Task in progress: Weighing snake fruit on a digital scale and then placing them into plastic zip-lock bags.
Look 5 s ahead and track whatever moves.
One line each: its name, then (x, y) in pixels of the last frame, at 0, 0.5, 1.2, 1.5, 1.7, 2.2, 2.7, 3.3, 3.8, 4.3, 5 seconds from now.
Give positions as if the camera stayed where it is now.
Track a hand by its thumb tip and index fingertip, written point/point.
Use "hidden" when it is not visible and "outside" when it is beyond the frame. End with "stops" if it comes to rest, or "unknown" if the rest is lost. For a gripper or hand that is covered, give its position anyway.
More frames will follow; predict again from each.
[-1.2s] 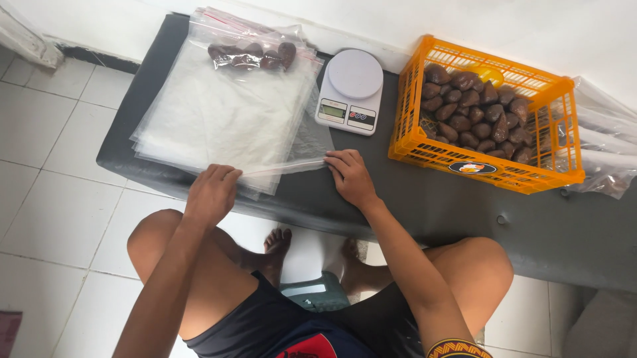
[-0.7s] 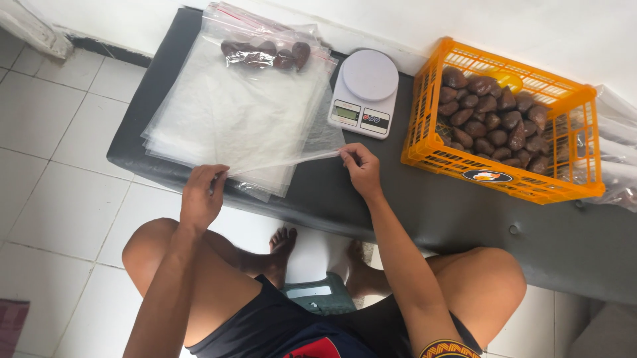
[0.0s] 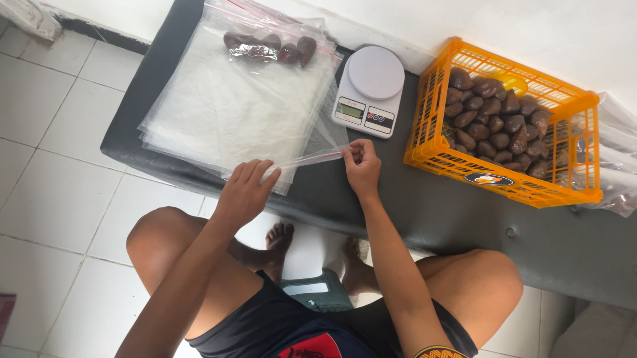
left hand: (265, 179)/(278, 169) (249, 170)/(257, 153) (254, 174)/(255, 166) (249, 172)/(256, 162) (247, 172)/(254, 161) (241, 162)/(243, 165) (256, 170)/(257, 166) (248, 148)/(241, 160) (264, 165)/(267, 158) (258, 149)/(259, 148) (257, 153)/(258, 150)
right hand: (346, 150)/(353, 146) (343, 147)/(351, 144) (334, 154)/(332, 147) (335, 152)/(333, 149) (336, 151)/(331, 150) (336, 156)/(331, 152) (310, 158)/(302, 156) (301, 149)/(305, 147) (311, 157)/(303, 155) (319, 140)/(311, 136) (323, 140)/(312, 138)

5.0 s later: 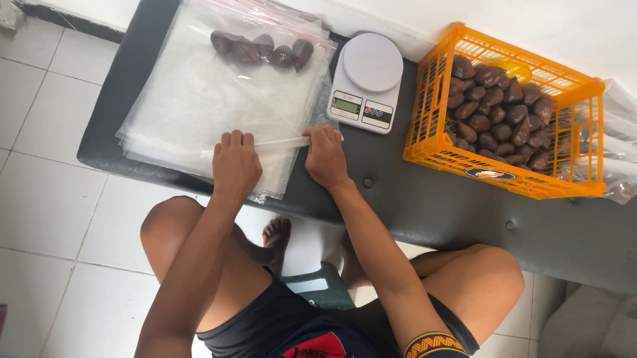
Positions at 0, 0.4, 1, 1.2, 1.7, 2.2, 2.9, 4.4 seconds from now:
clear zip-lock bag with snake fruit: (268, 99) (268, 102) (272, 109) (273, 110) (280, 115) stops
left hand: (247, 153)/(248, 150) (244, 146)/(245, 144) (250, 145)/(252, 142) (253, 146)/(253, 144) (261, 152)/(260, 150) (270, 151)/(266, 143) (272, 152)/(268, 141) (254, 123)/(255, 123)
right hand: (316, 138)/(305, 136) (303, 143)/(299, 143) (308, 145)/(300, 146) (300, 148)/(298, 146) (314, 141)/(305, 140) (309, 142)/(301, 141) (312, 140)/(302, 140) (315, 135)/(302, 130)

